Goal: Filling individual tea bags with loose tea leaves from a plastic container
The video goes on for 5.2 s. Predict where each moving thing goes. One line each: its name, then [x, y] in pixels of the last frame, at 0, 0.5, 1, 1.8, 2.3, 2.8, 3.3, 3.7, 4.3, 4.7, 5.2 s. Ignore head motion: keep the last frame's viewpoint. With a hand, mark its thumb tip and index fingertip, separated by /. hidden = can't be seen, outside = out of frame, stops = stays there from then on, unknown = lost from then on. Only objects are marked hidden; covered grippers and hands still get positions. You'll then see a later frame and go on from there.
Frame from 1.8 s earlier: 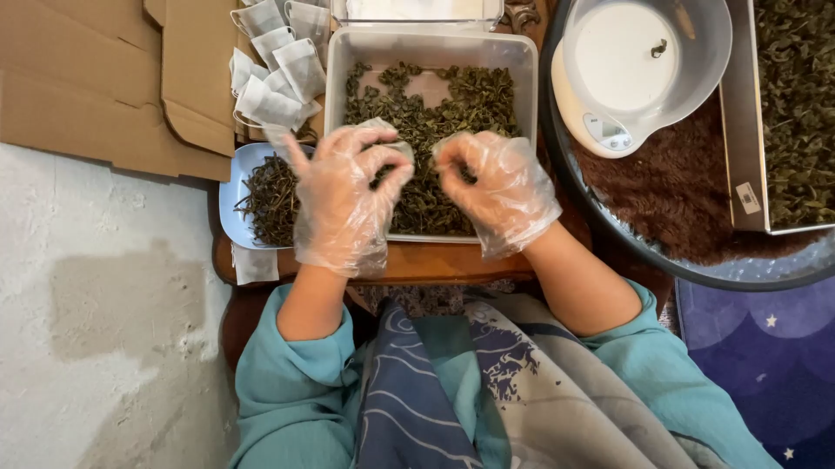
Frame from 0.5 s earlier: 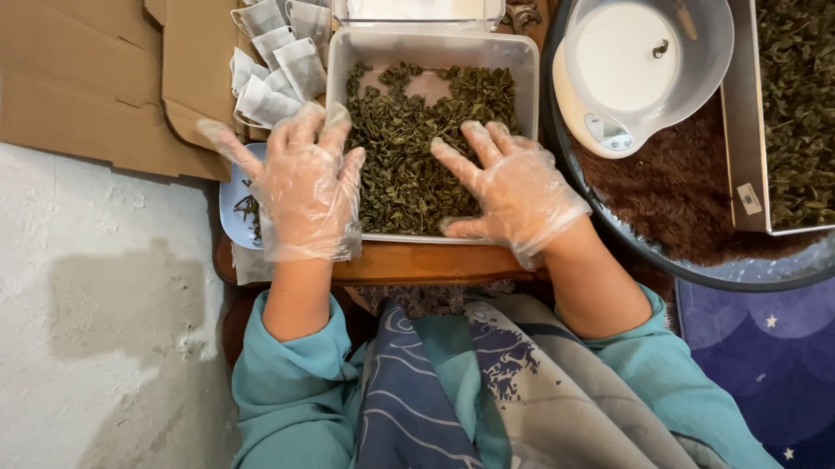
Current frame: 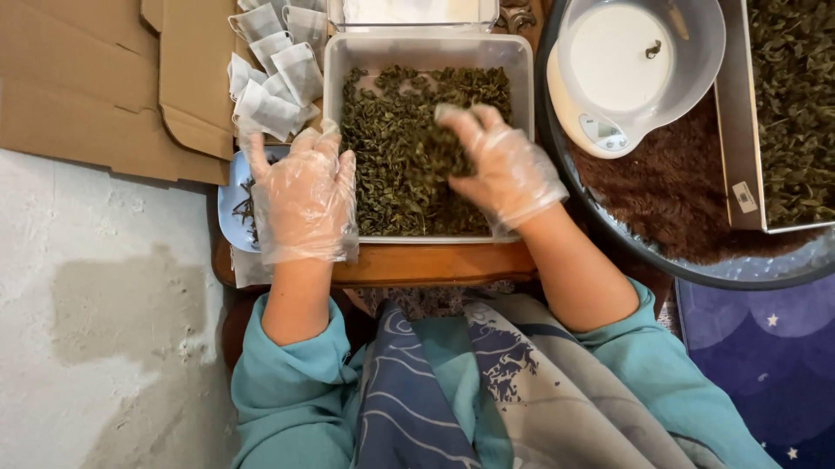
left hand: [350, 157]/[336, 133] [424, 214]/[397, 227] [425, 258]/[407, 244] [371, 191]/[377, 197] [400, 182]/[390, 164] [391, 177]/[387, 168] [378, 168]/[370, 162] [380, 164]/[374, 164] [412, 170]/[406, 172] [425, 174]/[416, 171] [435, 177]/[427, 173]
right hand: [451, 186]/[439, 115] [475, 124]/[468, 100] [434, 211]/[419, 129] [487, 123]/[469, 103] [458, 144]/[465, 145] [445, 182]/[460, 180] [436, 213]/[446, 201] [419, 222]/[427, 212] [436, 166]/[430, 163] [434, 175]/[425, 145] [432, 177]/[422, 123]

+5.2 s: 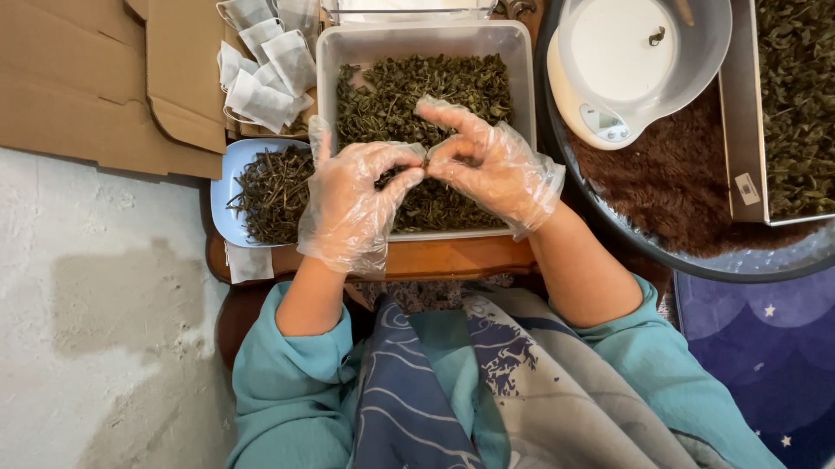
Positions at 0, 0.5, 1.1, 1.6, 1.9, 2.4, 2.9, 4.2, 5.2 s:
left hand: [433, 169]/[425, 165] [425, 173]/[422, 168] [288, 158]/[272, 195] [347, 138]/[328, 175] [399, 164]/[392, 168] [428, 166]/[426, 174] [398, 157]/[403, 160] [406, 156]/[411, 154] [368, 146]/[370, 146]
right hand: [430, 169]/[420, 113] [426, 176]/[432, 92] [419, 186]/[410, 173] [465, 174]/[448, 176] [445, 172]/[463, 168] [454, 170]/[450, 175] [460, 181]/[457, 177] [457, 131]/[451, 114] [451, 150]/[448, 145]

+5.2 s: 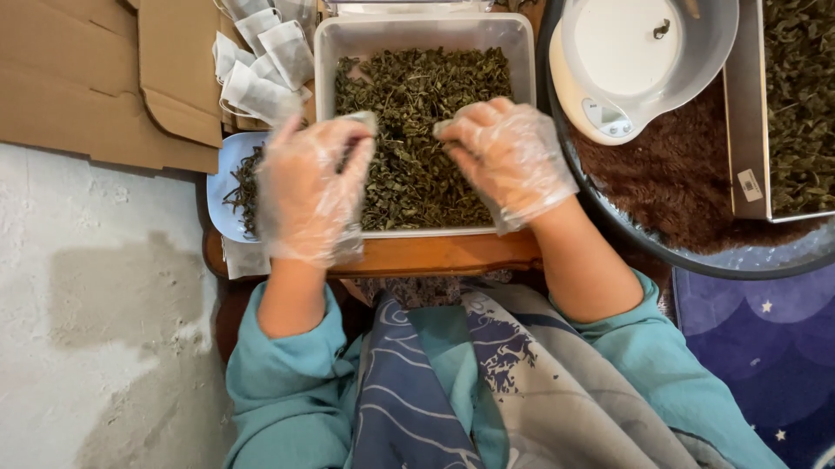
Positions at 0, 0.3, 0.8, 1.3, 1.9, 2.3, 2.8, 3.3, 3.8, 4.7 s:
light blue dish of tea stems: [252, 186] [252, 186] [252, 186] [252, 186] [252, 186] [252, 186] [252, 186] [252, 186] [252, 186] [274, 186]
left hand: [368, 139]/[369, 139] [293, 160]/[289, 157] [360, 142]/[348, 124] [374, 147]/[361, 130] [384, 151]/[376, 136] [442, 152]/[441, 117] [374, 128]/[441, 136] [342, 142]/[358, 161] [251, 127]/[247, 108] [273, 198]/[261, 169]
right hand: [452, 143]/[448, 138] [451, 145]/[447, 144] [456, 130]/[448, 128] [439, 165]/[435, 152] [447, 141]/[443, 126] [438, 152]/[433, 138] [446, 153]/[419, 134] [476, 142]/[468, 135] [461, 174]/[462, 121] [461, 178]/[455, 131]

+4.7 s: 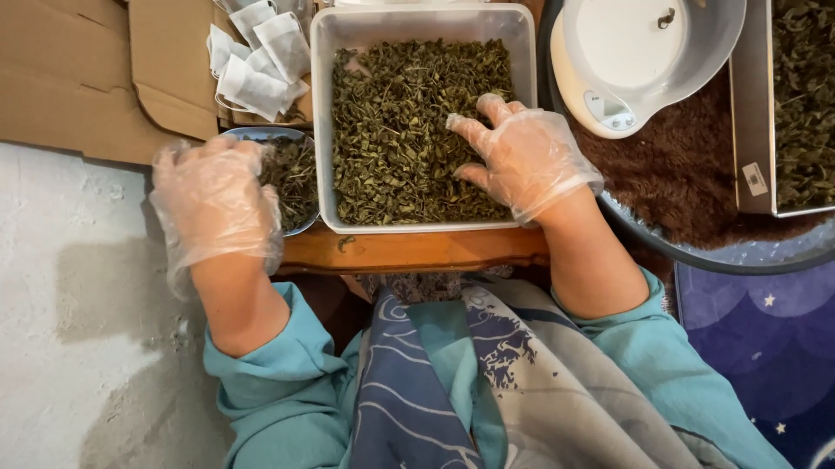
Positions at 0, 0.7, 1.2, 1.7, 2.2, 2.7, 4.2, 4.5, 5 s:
left hand: [272, 193]/[259, 163] [338, 130]/[332, 129] [397, 144]/[397, 130] [385, 140]/[374, 131] [383, 144]/[370, 136] [363, 139]/[369, 121] [373, 122]/[384, 138] [385, 124]/[391, 136] [419, 149]/[416, 147]
right hand: [462, 172]/[456, 124] [457, 133]/[450, 120] [444, 147]/[440, 141] [450, 164]/[450, 138] [470, 174]/[454, 141] [468, 121]/[461, 98] [454, 128]/[457, 106] [464, 127]/[458, 125] [440, 139]/[439, 138]

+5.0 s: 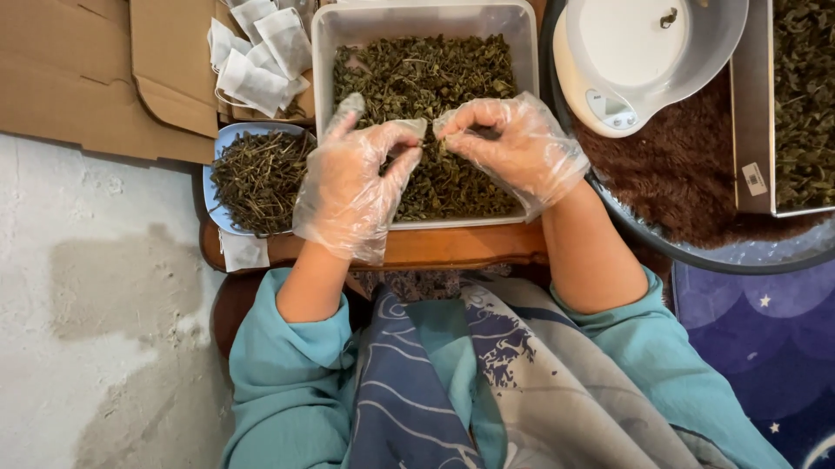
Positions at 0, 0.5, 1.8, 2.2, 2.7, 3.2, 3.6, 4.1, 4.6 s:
left hand: [420, 148]/[417, 147] [428, 154]/[425, 146] [419, 146]/[419, 141] [393, 139]/[392, 142] [306, 179]/[282, 183] [406, 156]/[404, 148] [410, 159]/[409, 147] [414, 157]/[417, 139] [429, 162]/[427, 148]
right hand: [441, 139]/[440, 137] [442, 143]/[438, 140] [433, 147]/[438, 136] [446, 129]/[451, 124] [434, 163]/[446, 151] [444, 173]/[450, 146] [446, 164]/[449, 148] [437, 164]/[434, 157] [434, 166]/[438, 156]

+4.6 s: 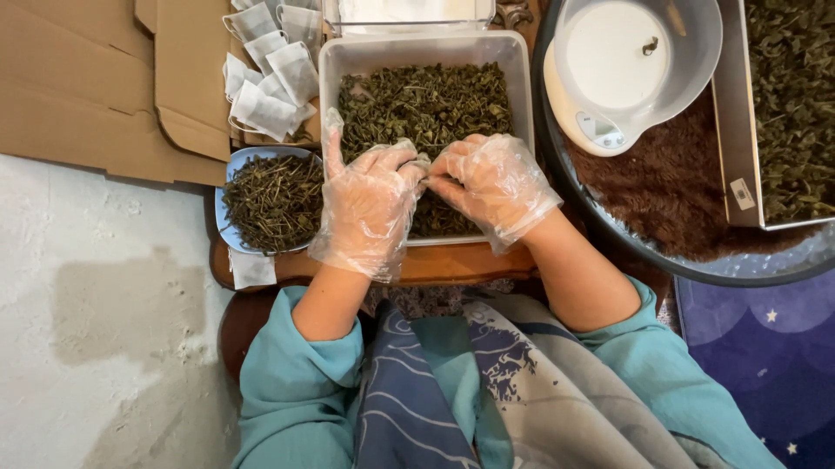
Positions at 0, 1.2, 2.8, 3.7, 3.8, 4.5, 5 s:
left hand: [429, 181]/[427, 168] [407, 174]/[405, 172] [374, 175]/[370, 184] [368, 161]/[362, 156] [374, 164]/[363, 149] [368, 151]/[359, 143] [370, 160]/[366, 150]
right hand: [434, 186]/[437, 175] [439, 161]/[449, 157] [439, 188]/[439, 174] [464, 180]/[468, 141] [465, 214]/[471, 157] [452, 146]/[457, 123] [454, 163]/[466, 160]

